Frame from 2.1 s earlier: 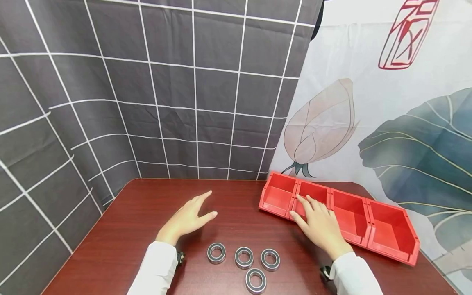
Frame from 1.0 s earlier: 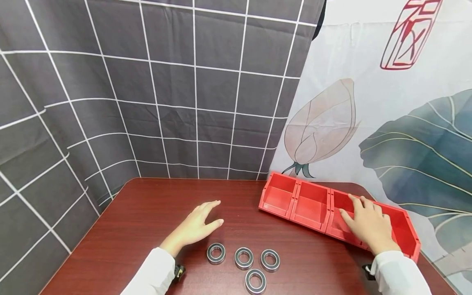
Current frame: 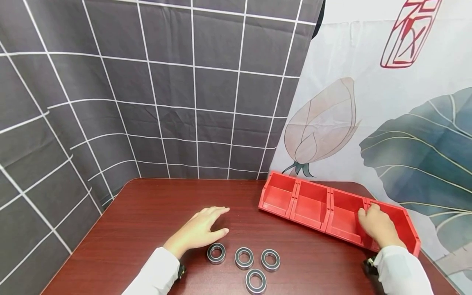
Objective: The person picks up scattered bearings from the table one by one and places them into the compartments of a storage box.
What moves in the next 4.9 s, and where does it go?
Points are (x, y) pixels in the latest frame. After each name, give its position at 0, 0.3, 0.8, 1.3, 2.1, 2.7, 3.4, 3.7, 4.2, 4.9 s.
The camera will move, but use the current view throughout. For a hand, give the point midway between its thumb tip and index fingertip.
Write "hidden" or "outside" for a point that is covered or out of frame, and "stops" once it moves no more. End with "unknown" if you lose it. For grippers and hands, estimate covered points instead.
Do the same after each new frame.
red four-compartment storage box: (330, 212) (326, 211) (320, 210) (310, 207) (297, 202) (287, 199) (275, 197) (269, 196) (264, 196) (261, 195)
left hand: (231, 220) (231, 221) (225, 218) (218, 222) (213, 223) (213, 225) (213, 227) (214, 228) (217, 230) (220, 235)
right hand: (371, 213) (368, 209) (361, 204) (349, 200) (334, 195) (320, 190) (307, 184) (300, 183) (295, 182) (292, 182)

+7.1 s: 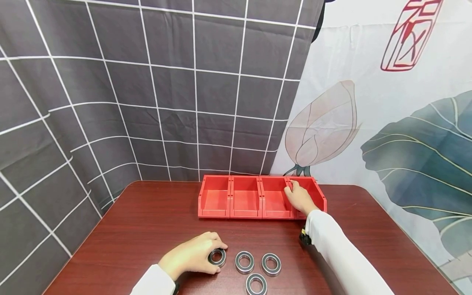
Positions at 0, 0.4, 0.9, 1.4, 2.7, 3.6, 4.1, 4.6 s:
metal ring bearing: (217, 257) (217, 257) (217, 258) (217, 256) (214, 237) (213, 217) (213, 208) (215, 203)
left hand: (224, 261) (225, 263) (225, 262) (224, 259) (222, 240) (221, 219) (221, 210) (223, 206)

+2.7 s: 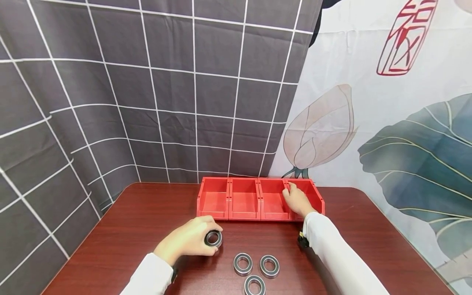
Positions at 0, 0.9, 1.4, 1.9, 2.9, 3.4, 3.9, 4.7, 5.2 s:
metal ring bearing: (213, 238) (212, 218) (212, 210) (214, 205) (217, 199) (218, 196) stops
left hand: (221, 241) (220, 221) (219, 211) (221, 207) (222, 199) (223, 197) (224, 196) (224, 200) (225, 202)

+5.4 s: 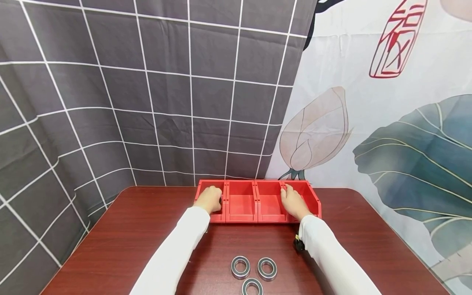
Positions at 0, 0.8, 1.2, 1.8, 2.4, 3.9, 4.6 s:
left hand: (222, 205) (223, 208) (223, 208) (222, 207) (222, 203) (220, 200) (233, 214)

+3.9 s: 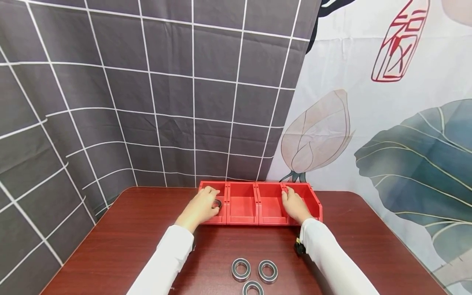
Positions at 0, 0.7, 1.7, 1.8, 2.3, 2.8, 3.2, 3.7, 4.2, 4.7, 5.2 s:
metal ring bearing: (241, 270) (241, 270) (241, 270) (241, 270) (241, 270) (241, 270) (241, 269) (242, 269) (241, 269) (241, 266) (242, 257)
left hand: (222, 202) (234, 216) (244, 249) (246, 254) (249, 271) (250, 277) (249, 280) (249, 278) (249, 277) (247, 274) (249, 263)

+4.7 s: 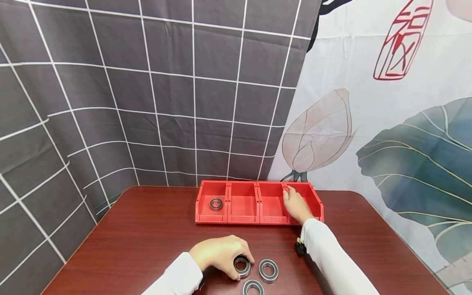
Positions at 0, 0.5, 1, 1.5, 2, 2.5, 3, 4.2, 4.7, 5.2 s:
metal ring bearing: (241, 265) (243, 256) (242, 248) (241, 233) (242, 225) (244, 217) (243, 210) (244, 201) stops
left hand: (248, 274) (249, 262) (249, 253) (251, 236) (251, 227) (253, 219) (251, 212) (251, 204) stops

